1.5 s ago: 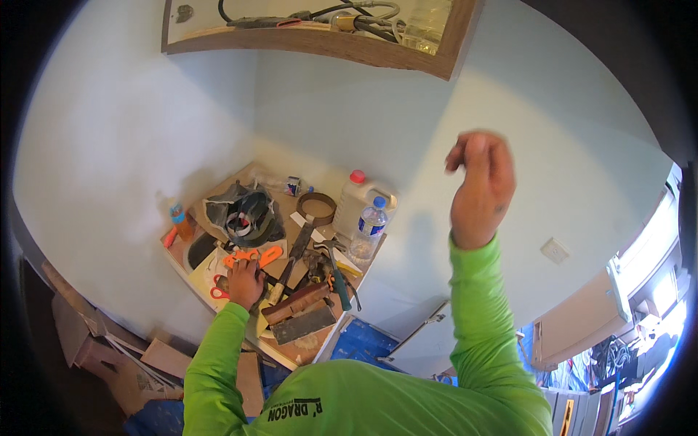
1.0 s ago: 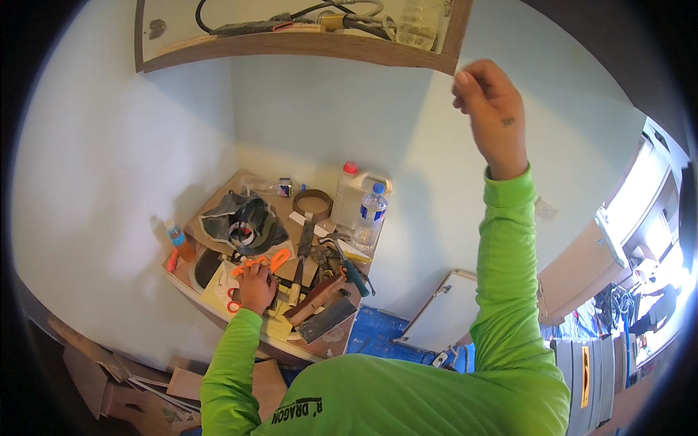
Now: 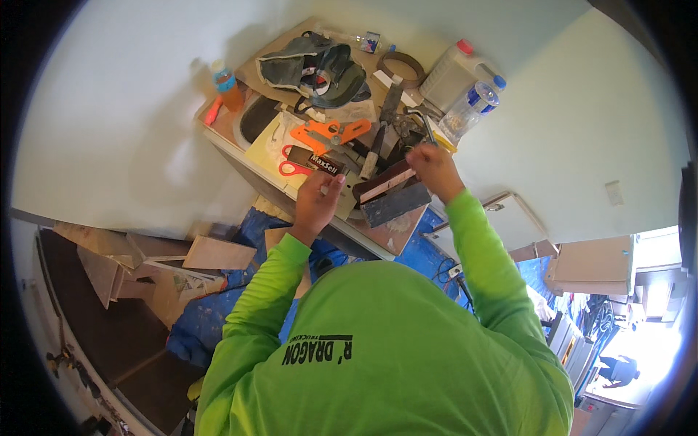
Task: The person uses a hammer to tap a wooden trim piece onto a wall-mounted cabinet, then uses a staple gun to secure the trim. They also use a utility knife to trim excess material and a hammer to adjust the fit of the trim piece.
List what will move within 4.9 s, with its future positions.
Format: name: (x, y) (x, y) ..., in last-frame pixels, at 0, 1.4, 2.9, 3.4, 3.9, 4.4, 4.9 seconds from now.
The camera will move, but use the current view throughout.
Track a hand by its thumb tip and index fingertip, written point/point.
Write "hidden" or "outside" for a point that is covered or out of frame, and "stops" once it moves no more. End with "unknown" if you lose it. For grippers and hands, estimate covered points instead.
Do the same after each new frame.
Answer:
small hand saw with pale yellow handle: (384, 122) (478, 195) (439, 171) (457, 166) (484, 180) (513, 145) (509, 144)
left hand: (342, 180)/(334, 185) (354, 212)/(349, 226) (326, 203)/(348, 198) unknown
right hand: (409, 158)/(411, 160) (463, 223)/(460, 216) (434, 206)/(430, 215) (451, 202)/(445, 211) (477, 220)/(466, 214) (510, 197)/(488, 189) (514, 198)/(485, 194)

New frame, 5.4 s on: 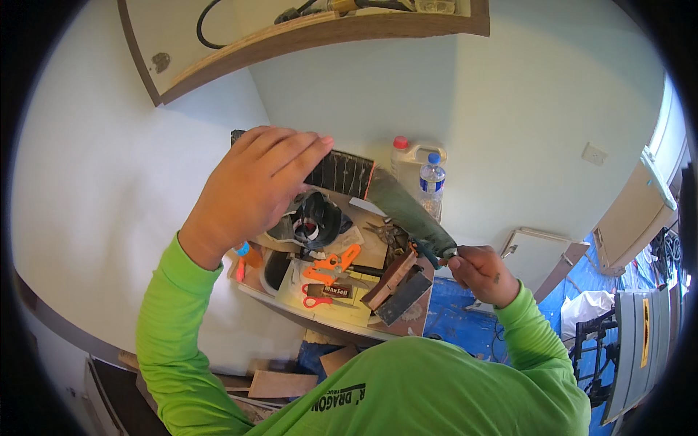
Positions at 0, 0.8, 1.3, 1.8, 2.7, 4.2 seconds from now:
small hand saw with pale yellow handle: (423, 227) (417, 271) (321, 45) (341, 26) (368, 3) (368, 3)
black taped saw sheath with red edge: (325, 169) (367, 256) (226, 53) (245, 42) (267, 30) (267, 30)
left hand: (298, 189)/(329, 140) (352, 271)/(377, 246) (254, 221)/(185, 167) (341, 323)/(333, 308) (346, 323)/(343, 311) (420, 323)/(411, 314)
right hand: (451, 260)/(448, 269) (416, 286)/(398, 248) (322, 63)/(299, 32) outside/(302, 0) (480, 48)/(469, 52) (466, 38)/(453, 41)

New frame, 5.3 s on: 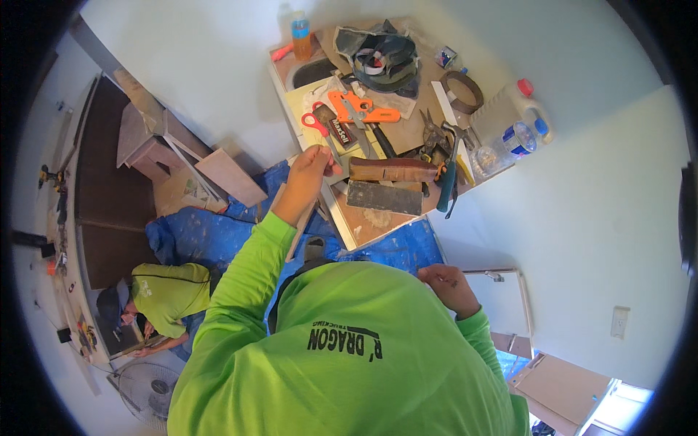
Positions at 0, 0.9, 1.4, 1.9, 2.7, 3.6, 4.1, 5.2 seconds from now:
orange edge trimmer: (360, 110) (362, 109) (397, 138) (445, 176) (453, 179) (469, 179) (475, 183) (462, 182)
steel snap-off blade: (352, 113) (352, 110) (389, 130) (434, 170) (445, 170) (459, 171) (474, 160) (451, 174)
left hand: (326, 147)/(330, 162) (360, 121)/(362, 124) (377, 156)/(375, 164) (412, 176)/(419, 161) (419, 174)/(425, 160) (432, 178)/(449, 169) (446, 195)/(456, 188) (423, 175)/(429, 160)
right hand: (421, 275)/(419, 281) (422, 260)/(419, 264) (451, 229)/(448, 224) (441, 221)/(433, 229) (448, 221)/(437, 227) (463, 219)/(451, 225) (467, 221)/(453, 230) (459, 224)/(446, 234)

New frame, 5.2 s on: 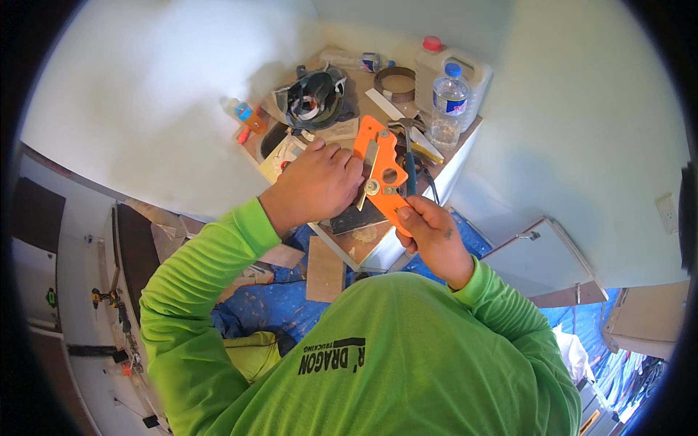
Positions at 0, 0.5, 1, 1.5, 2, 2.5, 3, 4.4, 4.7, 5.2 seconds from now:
orange edge trimmer: (382, 172) (406, 161) (419, 155) (436, 156) (394, 189) (381, 177) stops
steel snap-off blade: (368, 171) (396, 163) (411, 156) (400, 177) (389, 199) (392, 187) (382, 185) (388, 177) (386, 177) (384, 181)
left hand: (353, 184)/(349, 170) (368, 230)/(371, 202) outside (397, 158)/(387, 113) (372, 150)/(395, 155) (375, 149)/(396, 166) (367, 149)/(391, 173) (366, 143)/(390, 150) (365, 145)/(390, 150) (357, 147)/(383, 149)
right hand: (402, 209)/(398, 223) (434, 199)/(418, 205) (453, 196)/(432, 200) (477, 202)/(462, 221) (443, 209)/(434, 212) (407, 218)/(413, 207) (403, 218)/(397, 214) (416, 211)/(404, 196) (413, 216)/(400, 198) (403, 212)/(406, 195)

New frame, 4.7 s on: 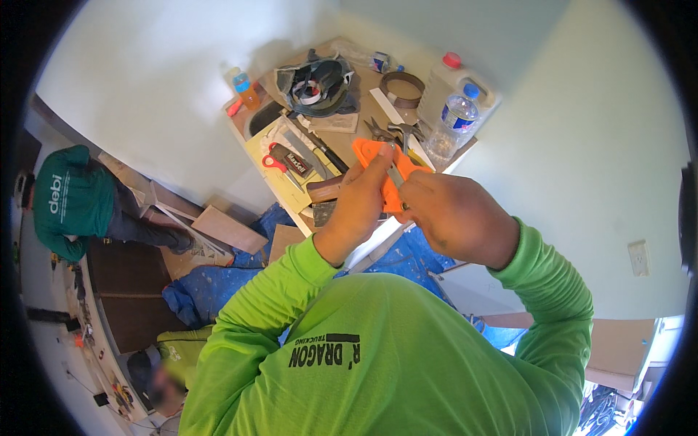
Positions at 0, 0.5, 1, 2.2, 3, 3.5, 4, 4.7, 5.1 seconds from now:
orange edge trimmer: (390, 173) (386, 175) (386, 180) (369, 171) (358, 156) (362, 160) (339, 167) (328, 165) (334, 168)
steel snap-off blade: (397, 179) (393, 183) (396, 195) (386, 188) (376, 179) (374, 181) (350, 179) (339, 176) (342, 178)
left hand: (381, 144)/(401, 153) (371, 143)/(394, 151) (367, 145)/(397, 158) (357, 142)/(384, 160) (344, 135)/(371, 151) (341, 133)/(374, 153) (322, 141)/(352, 152) (288, 148)/(322, 138) (296, 153)/(326, 144)
right hand: (418, 222)/(410, 202) (410, 217)/(416, 201) (422, 198)/(431, 192) (404, 193)/(410, 186) (387, 187)/(402, 185) (386, 184)/(401, 178) (377, 185)/(384, 178) (383, 185)/(381, 207) (373, 188)/(369, 200)

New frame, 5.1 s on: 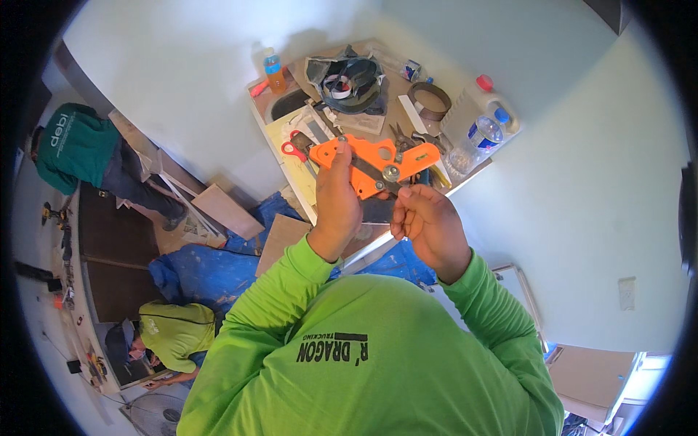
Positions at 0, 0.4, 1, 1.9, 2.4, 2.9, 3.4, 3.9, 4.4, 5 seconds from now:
orange edge trimmer: (373, 166) (346, 161) (299, 161) (359, 122) stops
steel snap-off blade: (377, 177) (392, 192) (441, 220) (437, 228) (434, 225) (445, 217) (435, 193) (469, 194) (455, 190) (458, 197)
left hand: (337, 144)/(365, 141) (308, 150)/(332, 144) (283, 165)/(291, 154) (351, 122)/(356, 121) (356, 122)/(348, 129) (351, 215)/(351, 230) (420, 435)/(503, 384) (430, 208)/(431, 199) (449, 186)/(445, 188) (428, 192)/(442, 180)
right hand: (406, 191)/(399, 203) (426, 206)/(420, 214) (461, 233)/(457, 241) (459, 242)/(453, 250) (457, 239)/(452, 247) (465, 232)/(459, 241) (461, 207)/(454, 215) (492, 220)/(486, 228) (476, 220)/(470, 229) (480, 210)/(469, 224)

